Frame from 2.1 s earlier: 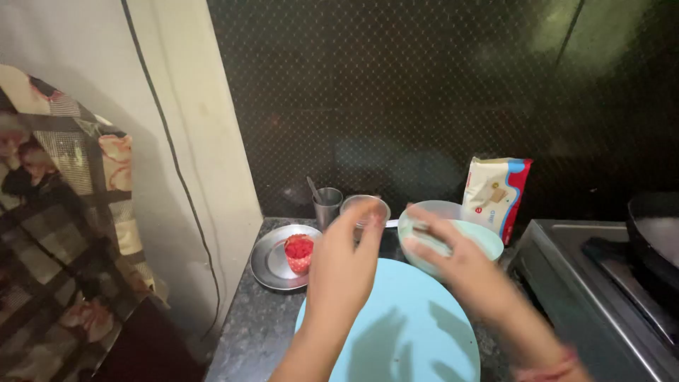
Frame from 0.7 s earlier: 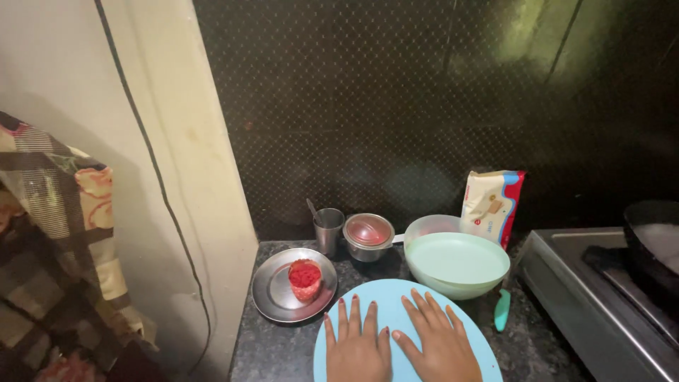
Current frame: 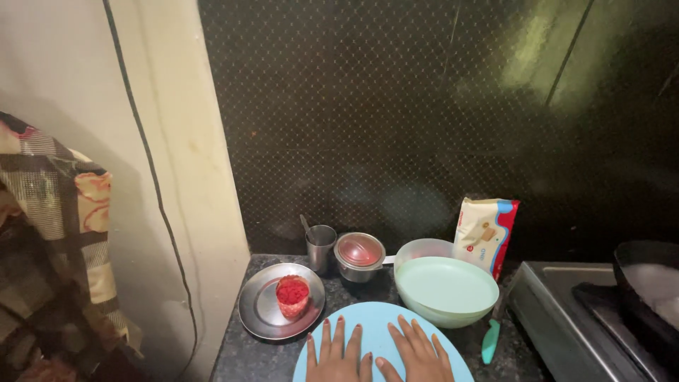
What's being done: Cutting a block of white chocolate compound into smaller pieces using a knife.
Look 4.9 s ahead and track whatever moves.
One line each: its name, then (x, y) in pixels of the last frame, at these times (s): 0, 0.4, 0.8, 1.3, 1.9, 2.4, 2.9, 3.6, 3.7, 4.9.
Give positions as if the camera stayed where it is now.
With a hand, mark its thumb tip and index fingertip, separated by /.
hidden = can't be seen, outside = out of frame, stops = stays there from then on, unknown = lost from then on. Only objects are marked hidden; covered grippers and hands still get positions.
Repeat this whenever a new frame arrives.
round light blue cutting board: (382, 361) (382, 361) (382, 361) (382, 361) (384, 350) (395, 354) (432, 345) (438, 344) (436, 347) (425, 349)
mint green plastic plate: (447, 285) (447, 285) (447, 285) (447, 285) (444, 284) (450, 263) (452, 265) (452, 268) (448, 271) (418, 265)
translucent plastic bowl: (440, 276) (440, 276) (440, 276) (440, 276) (439, 274) (443, 253) (445, 258) (445, 260) (441, 263) (413, 301)
left hand: (368, 357)/(356, 324) (396, 314)/(381, 274) (407, 270)/(398, 246) (372, 298)/(357, 276) (350, 317)/(332, 314) (349, 315)/(332, 328) (366, 308)/(354, 322) (374, 301)/(364, 317) (372, 303)/(364, 319) (350, 254)/(344, 253)
right hand: (382, 362)/(392, 323) (439, 263)/(440, 251) (468, 229)/(474, 211) (433, 310)/(415, 277) (435, 323)/(422, 300) (448, 308)/(434, 282) (452, 311)/(440, 285) (452, 312)/(441, 289) (452, 318)/(441, 296) (434, 314)/(430, 301)

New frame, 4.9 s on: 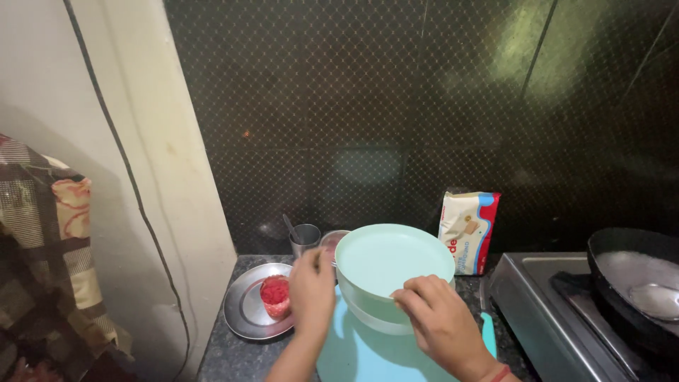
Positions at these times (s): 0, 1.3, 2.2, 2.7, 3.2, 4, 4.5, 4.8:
mint green plastic plate: (395, 261) (387, 279) (362, 258) (378, 292) (398, 314) (404, 315) stops
translucent plastic bowl: (390, 297) (402, 287) (444, 252) (467, 224) (449, 229) (439, 221) (419, 223) (414, 237)
left hand: (326, 252)/(322, 252) (341, 287)/(330, 250) (305, 250)/(306, 247) (324, 284)/(322, 278) (345, 299)/(342, 291) (389, 272)/(382, 256) (402, 247)/(394, 217) (410, 246)/(402, 216)
right hand: (404, 310)/(400, 297) (435, 281)/(443, 255) (489, 256)/(494, 239) (514, 231)/(524, 207) (498, 235)/(503, 215) (485, 229)/(494, 204) (462, 216)/(458, 197) (455, 230)/(451, 209)

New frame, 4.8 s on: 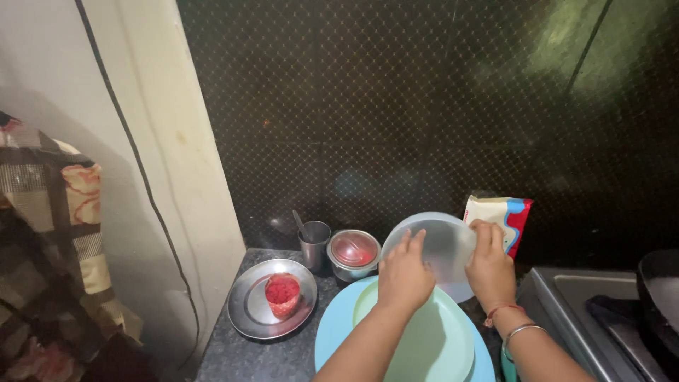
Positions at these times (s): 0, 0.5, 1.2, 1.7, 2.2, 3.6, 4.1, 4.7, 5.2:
translucent plastic bowl: (431, 257) (435, 258) (433, 261) (435, 265) (445, 280) stops
white chocolate compound packet: (496, 233) (493, 236) (491, 240) (502, 245) (537, 187) (386, 293) (353, 307) (391, 298) (430, 307)
left hand: (426, 265)/(419, 230) (422, 270)/(420, 234) (437, 269)/(434, 231) (440, 270)/(437, 237) (449, 266)/(435, 228) (389, 233)/(364, 245) (343, 248)/(330, 259) (386, 243)/(367, 252) (431, 255)/(410, 259)
right hand: (478, 250)/(475, 226) (497, 218)/(508, 200) (514, 221)/(512, 205) (513, 235)/(514, 217) (581, 184)/(582, 158) (461, 328)/(460, 312) (471, 324)/(469, 310) (515, 320)/(513, 311) (504, 339)/(517, 337)

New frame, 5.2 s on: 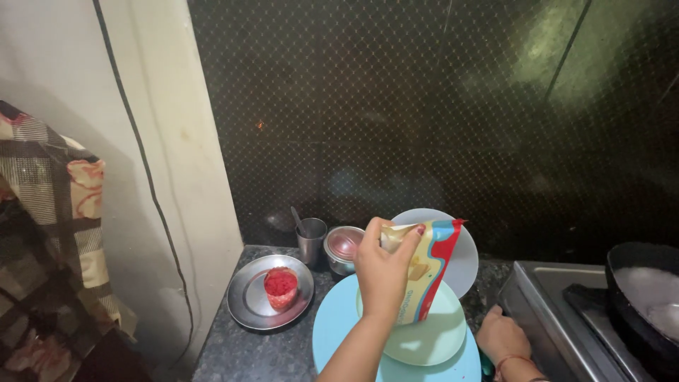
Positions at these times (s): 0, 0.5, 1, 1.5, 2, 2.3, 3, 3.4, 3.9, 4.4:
translucent plastic bowl: (433, 254) (433, 254) (433, 254) (433, 254) (433, 254) (426, 254) (456, 247) (460, 239) (469, 232) (486, 255)
white chocolate compound packet: (418, 272) (424, 277) (421, 282) (425, 282) (375, 255) (344, 254) (378, 242) (400, 249) (410, 253) (417, 254)
left hand: (420, 229)/(401, 235) (430, 232)/(413, 234) (435, 238)/(431, 231) (431, 230)/(427, 228) (355, 201)/(350, 203) (327, 201)/(323, 205) (366, 197)/(363, 199) (392, 205)/(387, 207) (404, 207)/(400, 211) (410, 208)/(407, 210)
right hand: (484, 321)/(497, 319) (494, 300)/(495, 304) (445, 235)/(441, 227) (455, 250)/(445, 235) (453, 250)/(450, 245) (467, 246)/(497, 232) (489, 216)/(479, 208) (484, 210)/(473, 198) (475, 203)/(453, 193) (493, 221)/(480, 213)

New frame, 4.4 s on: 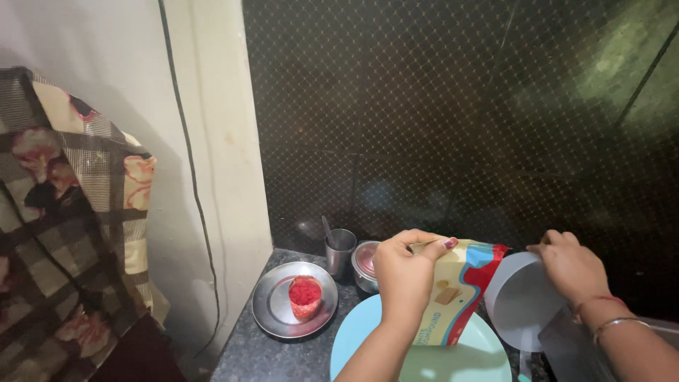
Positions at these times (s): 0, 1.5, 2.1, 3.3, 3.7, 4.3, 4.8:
white chocolate compound packet: (454, 294) (453, 284) (452, 297) (443, 301) (449, 305) (442, 301) (437, 302)
red-handled scissors: hidden hidden (551, 231) (569, 275) (610, 311) (590, 307) (567, 299)
left hand: (451, 242)/(446, 243) (460, 243)/(455, 240) (463, 247)/(457, 243) (470, 250)/(482, 254) (508, 263)/(489, 258) (511, 262)/(501, 258) (512, 268)/(502, 265)
right hand: (545, 260)/(529, 249) (446, 272)/(445, 274) (578, 248)/(586, 250) (568, 319)/(600, 309) (626, 363)/(645, 335) (601, 354)/(616, 331) (577, 350)/(589, 323)

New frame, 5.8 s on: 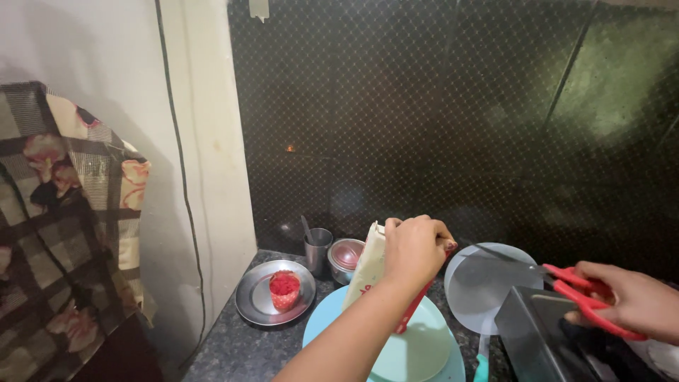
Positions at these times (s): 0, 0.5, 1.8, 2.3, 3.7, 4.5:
white chocolate compound packet: (388, 280) (390, 280) (389, 284) (390, 284) (401, 283) (402, 281)
red-handled scissors: (545, 273) (500, 266) (479, 267) (472, 264) (455, 257) (450, 254)
left hand: (450, 241)/(448, 243) (454, 250)/(455, 246) (450, 250)/(453, 250) (453, 250)/(455, 250) (376, 222)/(385, 221) (376, 223)/(378, 223)
right hand: (560, 315)/(572, 292) (503, 305)/(522, 281) (471, 303)/(504, 287) (466, 302)/(494, 281) (463, 302)/(488, 278) (454, 297)/(480, 281)

